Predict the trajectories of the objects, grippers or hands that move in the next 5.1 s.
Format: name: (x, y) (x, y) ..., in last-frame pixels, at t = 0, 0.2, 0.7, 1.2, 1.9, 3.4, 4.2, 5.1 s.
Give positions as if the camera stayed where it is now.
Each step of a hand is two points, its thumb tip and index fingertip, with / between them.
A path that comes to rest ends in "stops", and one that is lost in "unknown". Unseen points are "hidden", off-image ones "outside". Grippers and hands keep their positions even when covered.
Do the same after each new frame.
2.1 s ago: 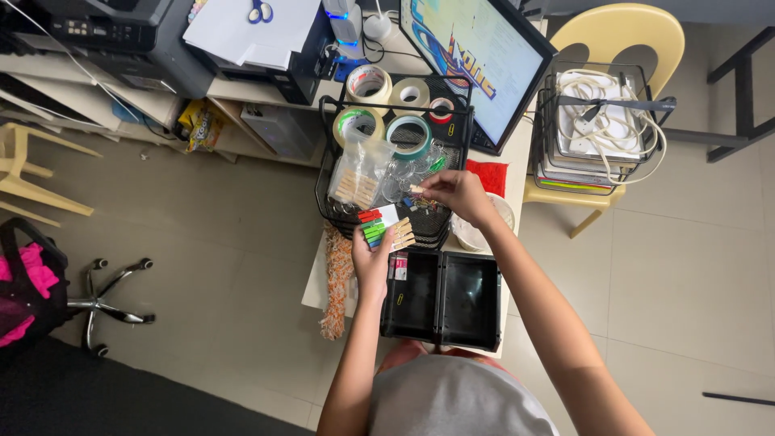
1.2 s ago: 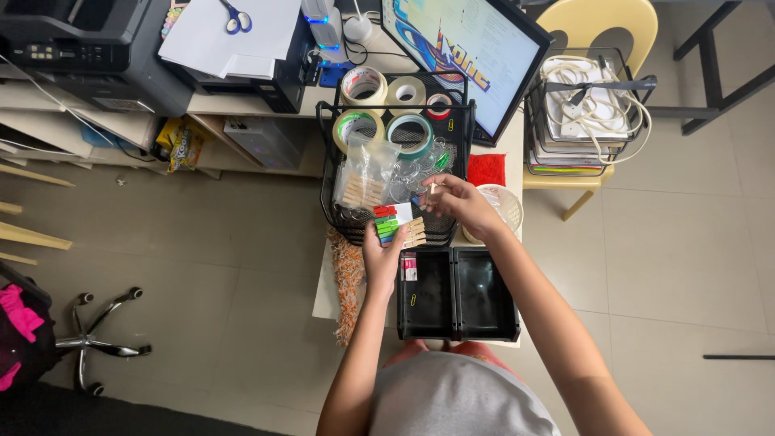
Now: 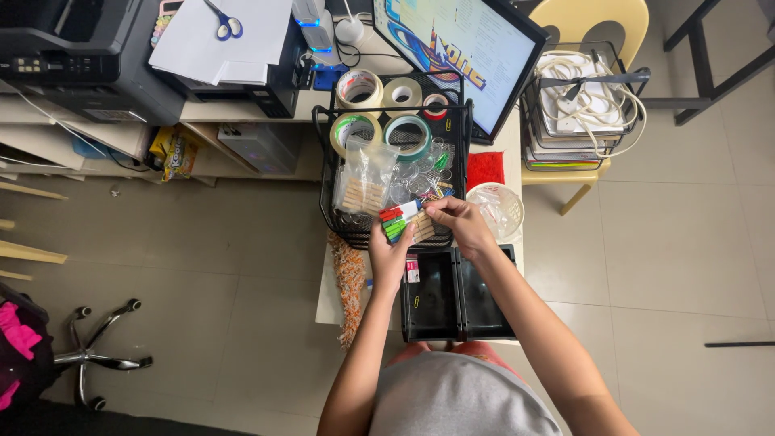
left hand: (412, 224)/(400, 214) (414, 224)/(403, 216) (415, 227)/(403, 220) (410, 230)/(408, 227) (401, 225)/(399, 219) stops
right hand: (431, 209)/(428, 206) (430, 211)/(427, 209) (428, 211)/(426, 208) (444, 182)/(444, 178) (440, 184)/(434, 169) (432, 213)/(426, 200) (446, 144)/(428, 118) (435, 183)/(427, 169)

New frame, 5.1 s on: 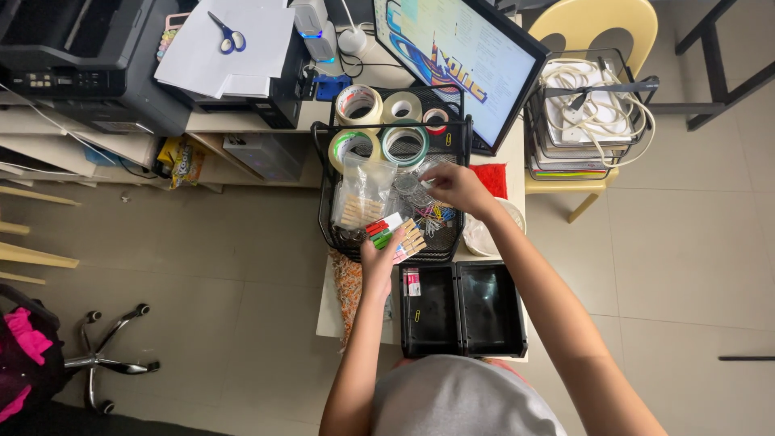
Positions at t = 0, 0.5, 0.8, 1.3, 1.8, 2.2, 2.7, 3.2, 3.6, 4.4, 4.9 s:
card of colored and wooden clothespins: (395, 236) (410, 236) (409, 234) (410, 235) (395, 236) (388, 234) (384, 230) stops
small wooden clothespin: (425, 184) (426, 214) (426, 216) (423, 220) hidden hidden hidden hidden hidden hidden hidden
pile of clear round keychains: (412, 183) (423, 179) (423, 179) (423, 179) (412, 188) (405, 189) hidden hidden hidden (432, 166) (432, 166)
left hand: (401, 232)/(400, 226) (415, 231)/(417, 226) (416, 229)/(415, 226) (416, 231)/(414, 228) (399, 229)/(399, 228) (391, 227)/(392, 227) (387, 225)/(388, 223) stops
right hand: (433, 193)/(424, 179) (437, 212)/(435, 206) (440, 212)/(439, 208) (430, 218)/(430, 215) (412, 193)/(410, 183) (417, 189)/(414, 179) (398, 180)/(406, 180) (406, 175)/(406, 176) (403, 179)/(400, 178) (406, 178)/(406, 179) (411, 178)/(409, 177)

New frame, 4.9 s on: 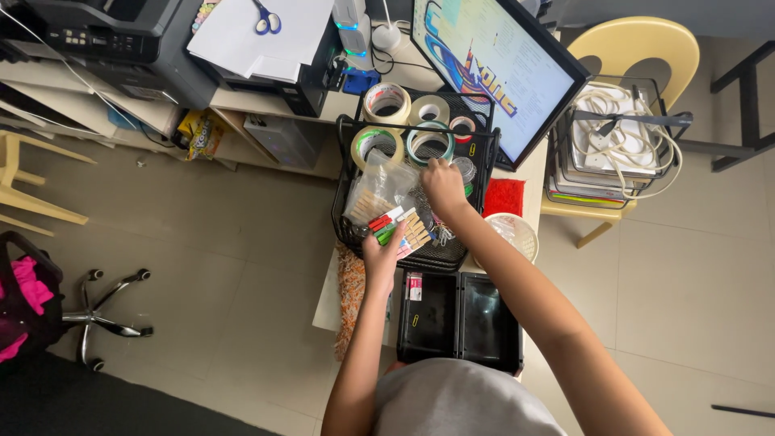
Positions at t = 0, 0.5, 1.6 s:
card of colored and wooden clothespins: (397, 230) (401, 230) (422, 225)
left hand: (403, 224)/(402, 223) (406, 224)/(407, 223) (429, 220)/(429, 219)
right hand: (433, 181)/(431, 180) (428, 185)/(426, 180) (462, 197)/(462, 197)

